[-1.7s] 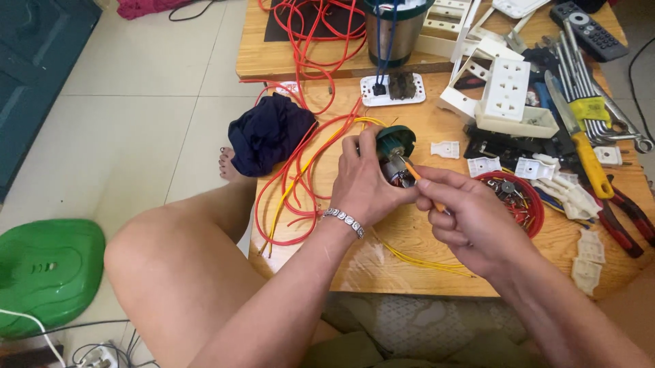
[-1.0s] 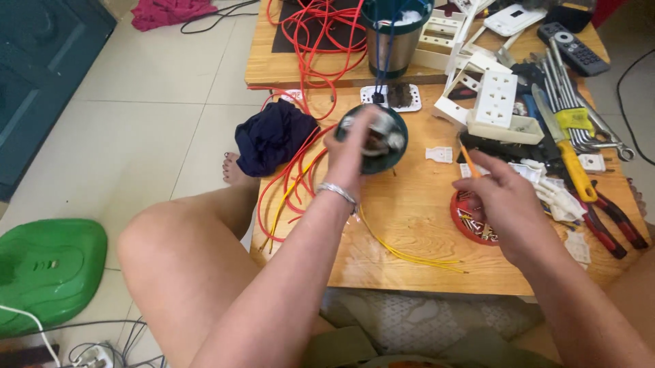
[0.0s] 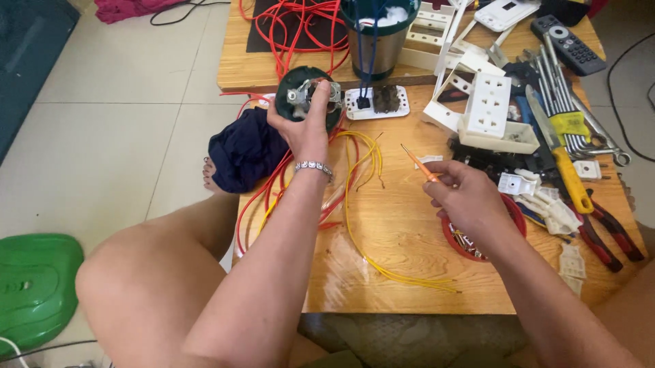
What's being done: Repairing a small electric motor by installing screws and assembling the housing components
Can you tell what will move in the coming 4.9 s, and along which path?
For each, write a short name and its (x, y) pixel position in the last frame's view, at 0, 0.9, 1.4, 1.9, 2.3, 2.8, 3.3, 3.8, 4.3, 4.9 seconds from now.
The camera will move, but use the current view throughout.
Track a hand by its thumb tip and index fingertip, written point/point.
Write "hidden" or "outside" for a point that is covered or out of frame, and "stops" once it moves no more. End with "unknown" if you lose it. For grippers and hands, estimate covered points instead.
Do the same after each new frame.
electric motor on green base: (309, 98) (339, 120) (310, 90) (328, 102) (341, 108) (328, 102) (334, 102) (325, 102) stops
orange screwdriver: (425, 170) (419, 159) (417, 157) (418, 147) (411, 150) (410, 152) (409, 152) (409, 145) (391, 146) (405, 176)
left hand: (329, 83)/(278, 99) (332, 80)/(316, 107) (279, 59)/(302, 72) (317, 68)/(311, 94) (303, 68)/(340, 89) (317, 67)/(304, 100) (316, 65)/(300, 88) (345, 115)/(307, 107) (356, 150)/(320, 120) (391, 130)/(382, 93)
right hand: (430, 189)/(429, 169) (426, 180)/(425, 161) (423, 177)/(418, 165) (421, 167)/(419, 150) (415, 170)/(415, 153) (415, 171)/(413, 158) (415, 171)/(418, 150) (415, 173)/(421, 138) (404, 169)/(404, 144) (398, 74)/(401, 12)

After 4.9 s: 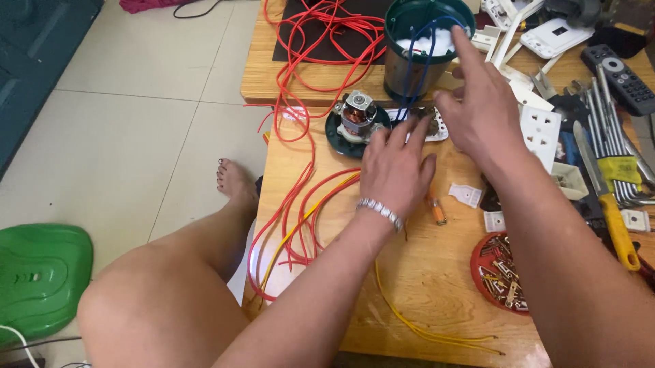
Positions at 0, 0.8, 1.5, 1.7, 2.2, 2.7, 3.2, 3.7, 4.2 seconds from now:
steel housing with green rim: (425, 46) (463, 76) (458, 192) (444, 202) (443, 214) (450, 237) stops
white cotton wad: hidden hidden (458, 193) (456, 197) (474, 185) (446, 162) (459, 161) (450, 167) (462, 174)
left hand: (428, 157)/(423, 116) (449, 97)/(435, 83) (421, 199)/(403, 164) (424, 209)/(400, 147) (434, 205)/(426, 200) (427, 180)/(424, 169) (425, 176)/(420, 166) (422, 175)/(423, 161) (428, 177)/(426, 165)
right hand: (444, 99)/(457, 32) (473, 134)/(486, 113) (478, 205)/(482, 192) (477, 201)/(483, 193) (503, 178)/(496, 167) (497, 169)/(493, 157) (485, 168)/(483, 153) (476, 172)/(481, 141) (479, 172)/(480, 152)

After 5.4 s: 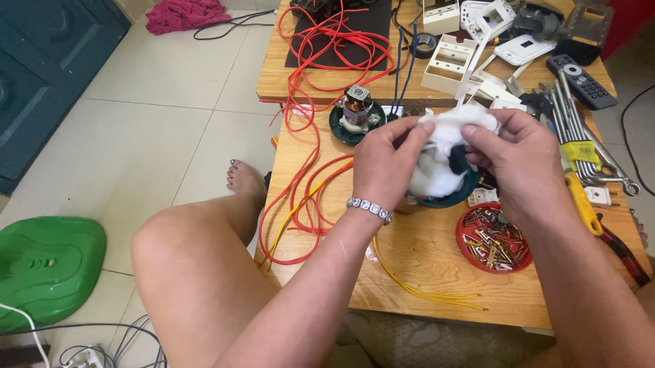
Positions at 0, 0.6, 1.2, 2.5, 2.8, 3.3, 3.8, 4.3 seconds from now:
steel housing with green rim: (444, 179) (444, 179) (444, 179) (454, 72) (418, 48) (404, 49) (394, 71) (394, 71)
white cotton wad: (456, 127) (458, 125) (432, 126) (516, 137) (517, 122) (521, 120) (569, 124) (500, 138)
white plastic electrical box: (487, 92) (487, 92) (487, 92) (487, 92) (487, 92) (487, 92) (521, 81) (515, 98)
left hand: (427, 129)/(421, 127) (426, 132)/(421, 128) (437, 130)/(424, 118) (430, 98)/(433, 90) (428, 71)/(389, 54) (436, 48)/(391, 57) (492, 117)/(476, 108) (467, 120)/(455, 123)
right hand: (471, 132)/(474, 119) (467, 133)/(469, 115) (460, 140)/(464, 96) (528, 138)/(529, 124) (527, 125)/(525, 112) (529, 124)/(528, 112) (577, 126)/(577, 122) (510, 135)/(504, 129)

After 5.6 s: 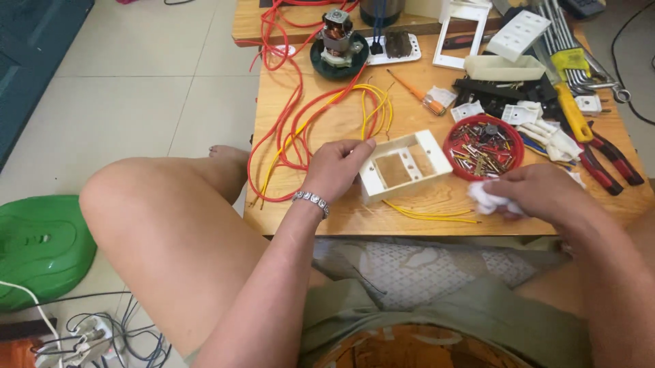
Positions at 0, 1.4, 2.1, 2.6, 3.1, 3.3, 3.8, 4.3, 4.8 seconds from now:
white cotton wad: (491, 197) (495, 169) (491, 191) (493, 190) (444, 202) (424, 199) (417, 186) (425, 192) (447, 155)
white plastic electrical box: (404, 166) (457, 190) (454, 188) (453, 184) (462, 185) (464, 183) (462, 181) (465, 182) (448, 186)
left hand: (369, 144)/(369, 155) (433, 222)/(419, 155) (438, 221)/(428, 163) (436, 218)/(416, 155) (436, 218)/(418, 159) (436, 217)/(420, 162) (434, 214)/(414, 162) (437, 214)/(415, 168) (445, 218)/(415, 169)
right hand: (489, 189)/(494, 197) (497, 170)/(497, 162) (496, 194)/(504, 188) (499, 198)/(502, 190) (437, 221)/(435, 211) (427, 206)/(426, 199) (428, 199)/(417, 190) (429, 200)/(433, 194) (457, 161)/(459, 158)

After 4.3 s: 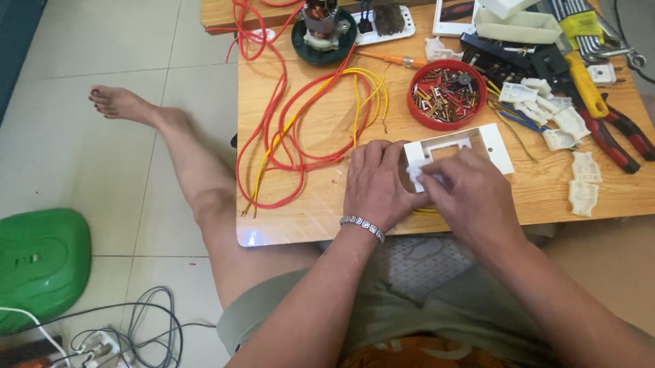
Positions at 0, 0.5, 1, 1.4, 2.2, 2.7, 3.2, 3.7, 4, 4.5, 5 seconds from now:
white cotton wad: (418, 170) (438, 129) (434, 127) (488, 157) (440, 174) (424, 166) (409, 138) (407, 134) stops
white plastic electrical box: (457, 155) (441, 162) (442, 166) (451, 159) (459, 156) (453, 151) (459, 149) stops
right hand: (422, 177)/(426, 172) (449, 133)/(451, 131) (453, 129)/(454, 123) (495, 165)/(499, 157) (437, 188)/(444, 183) (419, 171)/(422, 167) (406, 147)/(410, 145) (406, 143)/(408, 140) stops

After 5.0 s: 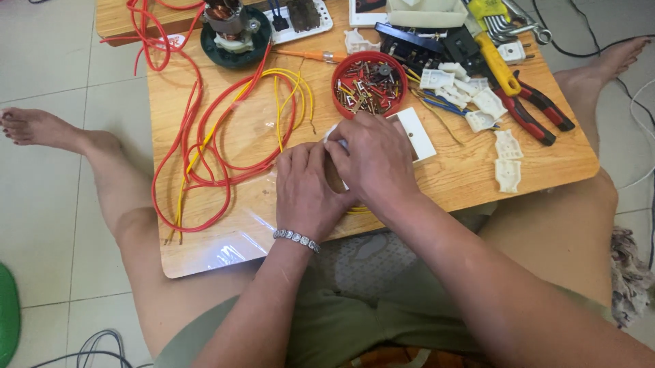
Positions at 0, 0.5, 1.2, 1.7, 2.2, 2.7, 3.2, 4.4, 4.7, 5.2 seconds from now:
white cotton wad: (334, 135) (334, 134) (333, 140) (332, 134) (334, 140) (331, 139) (337, 150) (364, 118) (386, 119) (386, 136)
white plastic electrical box: (389, 145) (390, 144) (385, 141) (384, 140) (383, 141) (384, 142) (384, 139) (366, 160) (373, 163) (365, 165)
left hand: (365, 190)/(330, 142) (362, 192)/(328, 143) (354, 187)/(326, 141) (356, 188)/(325, 142) (352, 184)/(324, 142) (350, 177)/(327, 148) (348, 177)/(326, 148) (364, 194)/(327, 140) (361, 201)/(327, 132) (351, 187)/(320, 145)
right hand: (332, 145)/(335, 143) (329, 146)/(335, 144) (331, 151)/(334, 148) (331, 147)/(334, 145) (333, 153)/(336, 152) (329, 151)/(335, 148) (332, 161)/(333, 149) (369, 124)/(370, 114) (387, 128)/(394, 122) (384, 146)/(383, 124)

